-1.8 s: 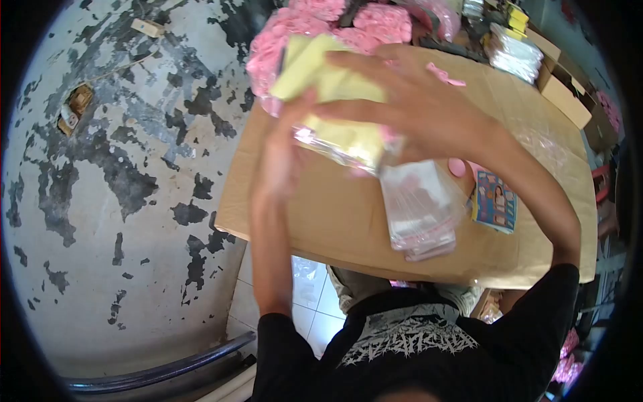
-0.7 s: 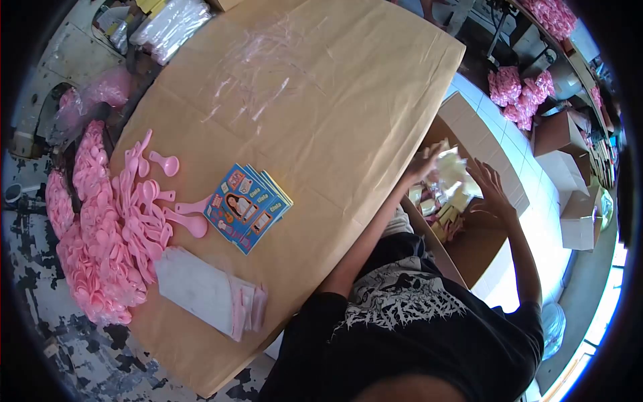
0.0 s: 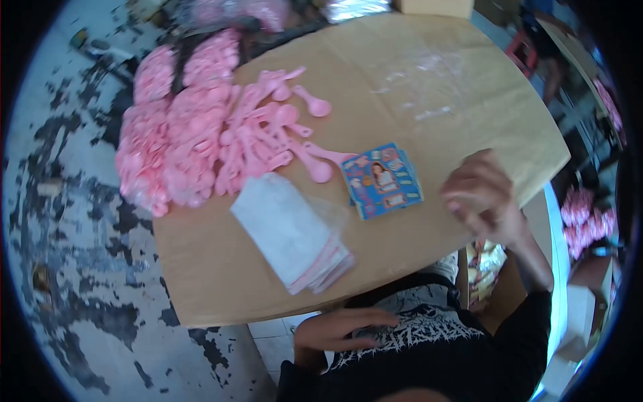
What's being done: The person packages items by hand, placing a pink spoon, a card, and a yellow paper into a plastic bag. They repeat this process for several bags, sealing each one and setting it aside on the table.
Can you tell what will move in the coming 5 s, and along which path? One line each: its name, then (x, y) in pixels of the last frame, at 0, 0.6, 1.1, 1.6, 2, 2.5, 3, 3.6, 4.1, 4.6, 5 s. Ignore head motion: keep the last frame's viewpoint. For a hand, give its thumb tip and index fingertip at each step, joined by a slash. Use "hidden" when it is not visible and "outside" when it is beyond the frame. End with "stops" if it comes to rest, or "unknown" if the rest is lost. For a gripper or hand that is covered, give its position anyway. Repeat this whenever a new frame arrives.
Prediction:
clear plastic bag: hidden (279, 229) (307, 193) (244, 204) (219, 215) (225, 243) (237, 241) (260, 253) (239, 280) (233, 266) (231, 257)
blue picture card with yellow back: (381, 180) (381, 180) (381, 180) (381, 180) (369, 161) (327, 174) (317, 201) (269, 248) (237, 285) (227, 272) (225, 268)
pink plastic spoon: (312, 102) (312, 102) (312, 102) (312, 102) (312, 102) (312, 102) (312, 102) (312, 102) (312, 102) (303, 96) (276, 200)
left hand: (376, 344)/(394, 322) (301, 262)/(261, 229) (307, 266)/(298, 238) (256, 227)/(268, 195) (247, 217)/(252, 191) (268, 214)/(271, 193) (289, 219)/(293, 193) (231, 261)/(218, 207) (264, 297)/(227, 258) (220, 267)/(204, 242) (214, 268)/(202, 245)
right hand: (451, 205)/(449, 191) (279, 211)/(281, 177) (309, 175)/(284, 151) (346, 166)/(316, 134) (367, 147)/(374, 149) (328, 169)/(321, 166) (324, 206)/(315, 197) (288, 236)/(272, 232) (286, 187)/(274, 185) (314, 104)/(309, 101) (284, 214)/(273, 202)

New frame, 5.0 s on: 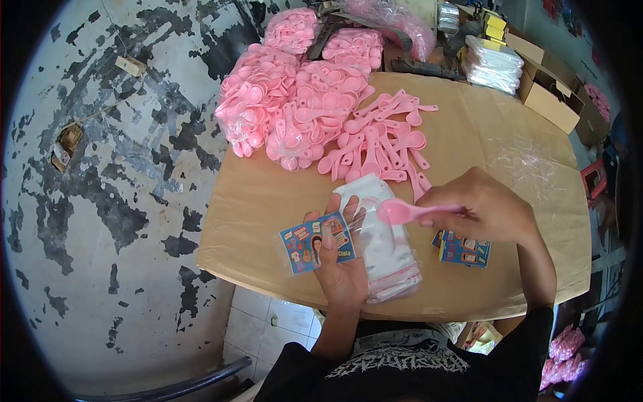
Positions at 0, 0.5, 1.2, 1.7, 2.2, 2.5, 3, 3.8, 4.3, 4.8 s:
clear plastic bag: (337, 236) (407, 241) (463, 180) (461, 209) (448, 231) (447, 223) (445, 236) (436, 224) (438, 219) (442, 231)
blue picture card with yellow back: (318, 242) (384, 250) (468, 186) (468, 226) (451, 253) (446, 250) (442, 258) (439, 241) (441, 238) (446, 249)
pink plastic spoon: (414, 211) (435, 236) (461, 183) (460, 197) (449, 220) (447, 213) (448, 227) (434, 205) (434, 203) (445, 210)
left hand: (321, 239)/(315, 210) (367, 289)/(370, 218) (467, 207)/(462, 167) (446, 169)/(456, 164) (443, 188)/(451, 184) (442, 185)/(455, 181) (442, 197)/(450, 177) (426, 185)/(435, 183) (430, 188)/(439, 183) (439, 199)/(450, 206)
right hand: (428, 226)/(420, 212) (454, 233)/(456, 218) (487, 148)/(501, 142) (472, 170)/(465, 146) (459, 182)/(461, 169) (485, 169)/(490, 163) (464, 192)/(471, 176) (539, 165)/(534, 152) (533, 168)/(530, 162) (466, 218)/(458, 205)

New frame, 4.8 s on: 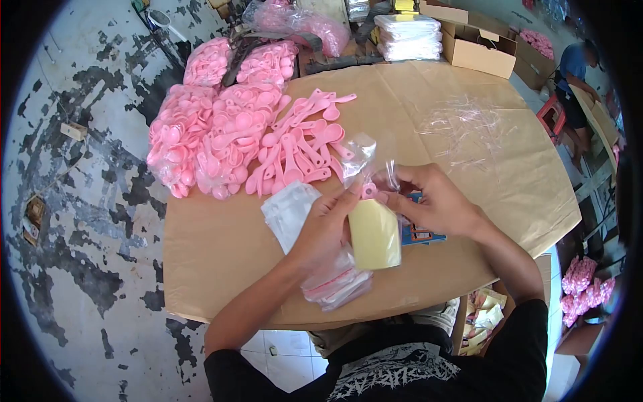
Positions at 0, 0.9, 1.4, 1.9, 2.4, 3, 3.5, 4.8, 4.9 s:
clear plastic bag: (372, 216) (365, 194) (360, 191) (357, 195) (360, 191) (364, 193) (363, 220) (363, 221) (306, 208)
blue picture card with yellow back: (375, 234) (366, 218) (362, 215) (359, 218) (361, 214) (365, 220) (361, 238) (362, 225) (307, 213)
pink plastic spoon: (369, 193) (357, 187) (354, 186) (354, 188) (354, 188) (364, 193) (370, 204) (367, 193) (308, 167)
left hand: (355, 183)/(374, 186) (342, 174)/(357, 165) (337, 175)/(357, 169) (338, 179)/(355, 169) (337, 177)/(352, 167) (344, 177)/(368, 178) (355, 191)/(369, 177) (364, 215)/(351, 199) (311, 187)/(301, 156)
right hand: (395, 194)/(382, 183) (470, 154)/(462, 140) (473, 132)/(458, 126) (492, 101)/(488, 92) (514, 135)/(485, 120) (402, 209)/(395, 179) (385, 210)/(371, 197) (403, 199)/(397, 175) (407, 196)/(399, 176)

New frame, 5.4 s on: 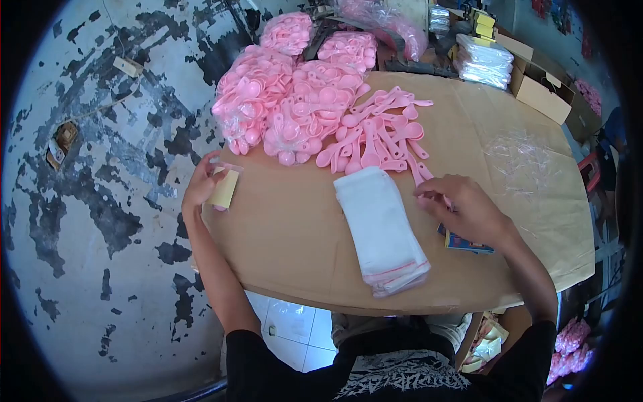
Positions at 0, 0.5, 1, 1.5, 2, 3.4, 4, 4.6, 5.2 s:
blue picture card with yellow back: (225, 189) (224, 188) (225, 173) stops
clear plastic bag: (382, 229) (381, 227) (392, 221) (419, 187) (399, 158) (389, 172) (409, 180) (297, 119) (303, 122)
blue picture card with yellow back: (467, 237) (467, 237) (467, 237) (467, 237) (471, 210) (434, 206) (422, 185) (272, 128) (284, 129)
left hand: (227, 173)/(219, 151) (226, 172)/(215, 158) (225, 160)/(207, 149) (409, 161)/(423, 170) (423, 168)/(429, 170) (420, 168)/(421, 162) (411, 163)/(430, 147) (305, 113)/(297, 94) (312, 114)/(301, 93)
right hand: (424, 204)/(424, 193) (397, 216)/(402, 201) (413, 195)/(412, 195) (444, 197)/(442, 179) (478, 203)/(476, 193) (444, 210)/(437, 205) (432, 194)/(427, 187) (374, 114)/(365, 117) (405, 111)/(401, 109)

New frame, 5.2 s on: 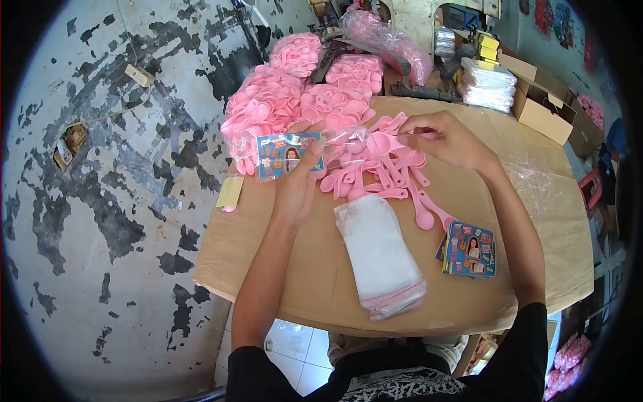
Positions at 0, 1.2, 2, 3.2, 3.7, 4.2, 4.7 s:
clear plastic bag: (309, 151) (332, 161) (327, 161) (350, 160) (400, 155) (451, 190) (429, 230)
blue picture card with yellow back: (290, 156) (322, 165) (318, 164) (323, 161) (369, 160) (455, 198) (438, 249)
pink plastic spoon: (392, 141) (383, 151) (384, 151) (396, 157) (421, 155) (453, 190) (422, 226)
left hand: (318, 144)/(309, 122) (357, 162)/(351, 142) (353, 163)/(335, 141) (330, 156)/(332, 132) (349, 163)/(361, 144) (413, 220)/(402, 162) (415, 221)/(423, 196)
right hand: (408, 142)/(404, 140) (391, 164)/(397, 151) (387, 173)/(394, 158) (419, 157)/(422, 166) (448, 146)/(441, 137) (461, 156)/(463, 160) (428, 176)/(419, 157)

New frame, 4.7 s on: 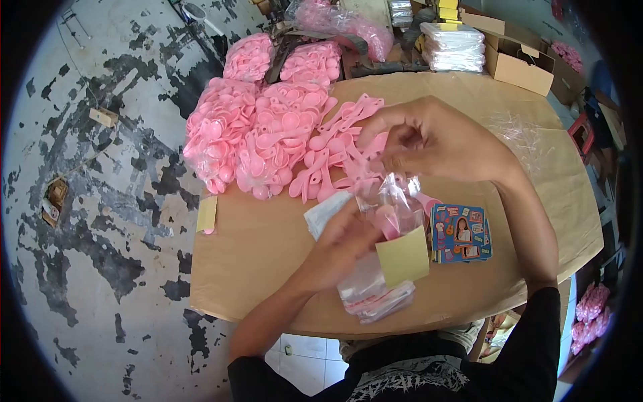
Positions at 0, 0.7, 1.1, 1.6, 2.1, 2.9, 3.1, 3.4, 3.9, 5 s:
clear plastic bag: (398, 229) (374, 249) (382, 269) (373, 235) (372, 220) (388, 226) (387, 221) (413, 234) (419, 233) (419, 249)
blue picture card with yellow back: (404, 256) (375, 271) (373, 292) (376, 263) (374, 240) (385, 253) (385, 249) (411, 262) (416, 263) (417, 262)
pink plastic spoon: (389, 225) (368, 232) (379, 249) (363, 223) (364, 201) (378, 214) (377, 210) (406, 224) (406, 230) (411, 222)
left hand: (380, 221)/(389, 189) (360, 199)/(373, 186) (380, 220)/(390, 212) (345, 189)/(361, 165) (353, 186)/(371, 181) (364, 194)/(386, 188) (359, 189)/(382, 181) (388, 205)/(406, 193) (393, 213)/(408, 195) (413, 253)/(405, 219)
right hand: (384, 168)/(371, 148) (371, 183)/(366, 172) (399, 202)/(400, 192) (409, 102)/(409, 104) (513, 105)/(505, 90) (540, 115)/(536, 84) (547, 137)/(530, 111) (426, 238)/(416, 211) (428, 219)/(415, 212) (438, 227)/(428, 204)

